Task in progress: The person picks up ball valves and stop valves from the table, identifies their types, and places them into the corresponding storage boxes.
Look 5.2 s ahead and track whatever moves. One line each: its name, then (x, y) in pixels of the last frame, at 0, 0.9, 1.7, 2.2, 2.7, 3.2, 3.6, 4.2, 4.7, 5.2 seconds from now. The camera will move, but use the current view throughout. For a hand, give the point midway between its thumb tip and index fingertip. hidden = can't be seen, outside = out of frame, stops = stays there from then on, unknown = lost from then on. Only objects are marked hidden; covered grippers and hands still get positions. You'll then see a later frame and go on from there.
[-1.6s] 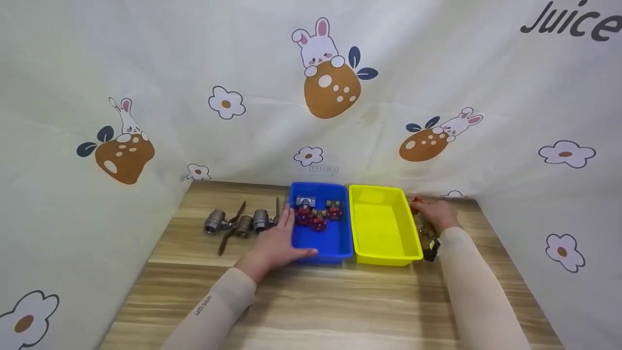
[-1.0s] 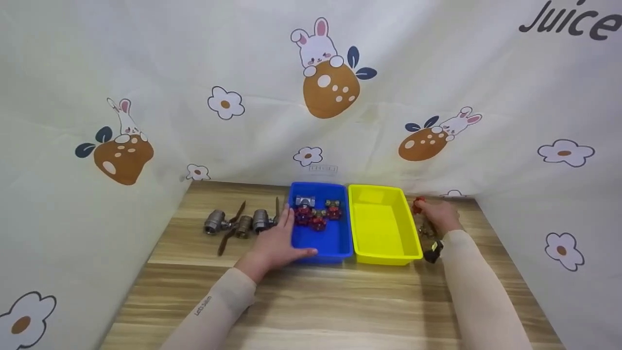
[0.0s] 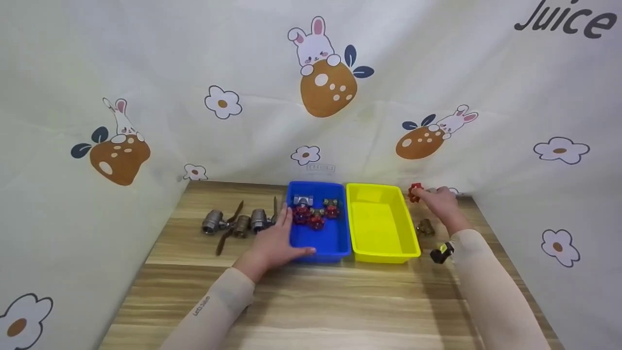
silver stop valve with red handwheel: (421, 193) (410, 190) (388, 189) (368, 194) (349, 203) (333, 206) (325, 209) (314, 210) (309, 213) (307, 219)
right hand: (423, 194) (407, 190) (384, 188) (364, 193) (342, 201) (328, 206) (319, 208) (307, 212) (303, 216) (300, 223)

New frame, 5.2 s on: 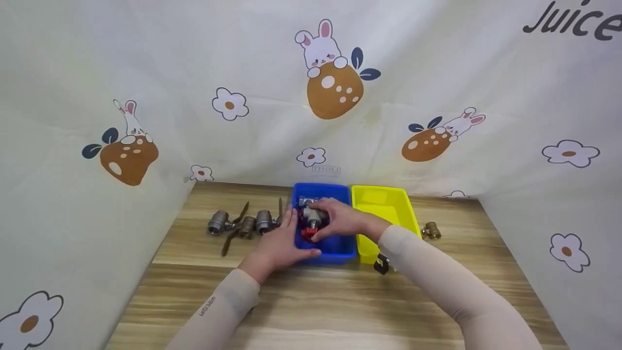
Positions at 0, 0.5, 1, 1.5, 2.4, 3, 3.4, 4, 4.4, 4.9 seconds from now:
silver stop valve with red handwheel: (312, 221) (310, 228) (308, 232) stops
right hand: (306, 225) (302, 232) (301, 236) (298, 238) (306, 234) (338, 219) (365, 216) (394, 213) (401, 220) (405, 224)

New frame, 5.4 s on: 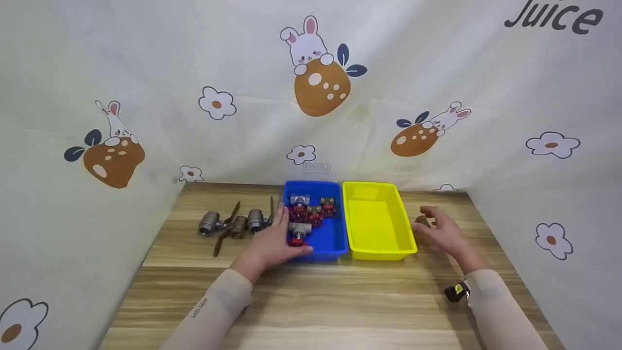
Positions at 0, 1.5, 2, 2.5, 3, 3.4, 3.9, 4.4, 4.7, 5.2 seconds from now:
small ball valve with red lever: (422, 223) (421, 224) (421, 224) (422, 225) (424, 219) (426, 215) (424, 208) (421, 205) (418, 203) (411, 199)
right hand: (413, 218) (413, 227) (411, 227) (414, 227) (416, 222) (419, 216) (416, 211) (413, 207) (410, 205) (403, 201)

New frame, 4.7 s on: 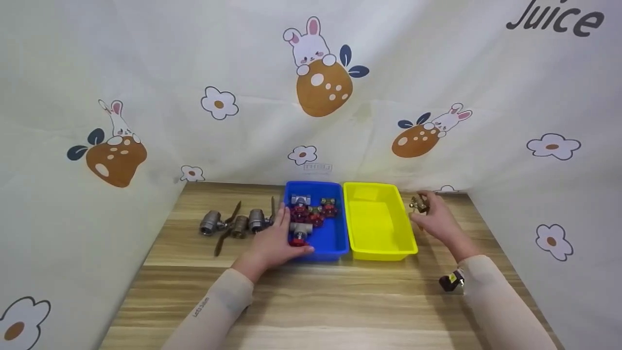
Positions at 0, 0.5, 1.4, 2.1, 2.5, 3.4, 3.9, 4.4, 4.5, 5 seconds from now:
small ball valve with red lever: (419, 204) (412, 199) (399, 194) (392, 190) (385, 189) (375, 187) (371, 186) (366, 187) (364, 188) (361, 194)
right hand: (411, 206) (403, 202) (390, 199) (381, 196) (376, 195) (366, 194) (363, 192) (357, 194) (356, 195) (354, 200)

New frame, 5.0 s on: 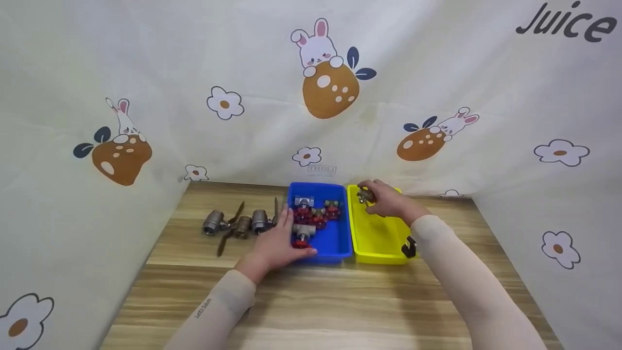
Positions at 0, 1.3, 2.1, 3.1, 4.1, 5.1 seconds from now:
small ball valve with red lever: (365, 196) (360, 203) stops
right hand: (358, 202) (354, 209) (353, 214) (353, 213) (371, 202) (401, 231)

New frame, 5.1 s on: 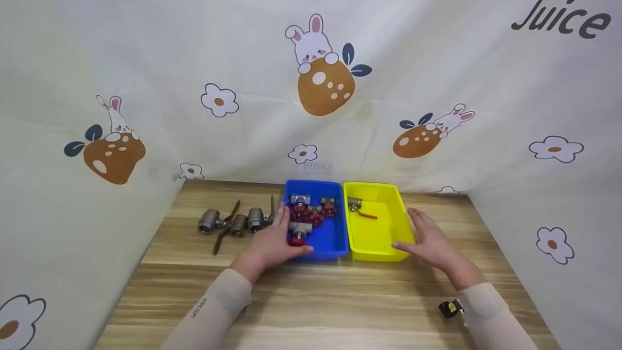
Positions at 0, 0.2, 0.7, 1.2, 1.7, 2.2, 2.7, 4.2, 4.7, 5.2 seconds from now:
left hand: (295, 229) (295, 229) (296, 229) (296, 230) (296, 229) (290, 221) (255, 213) (214, 220) stops

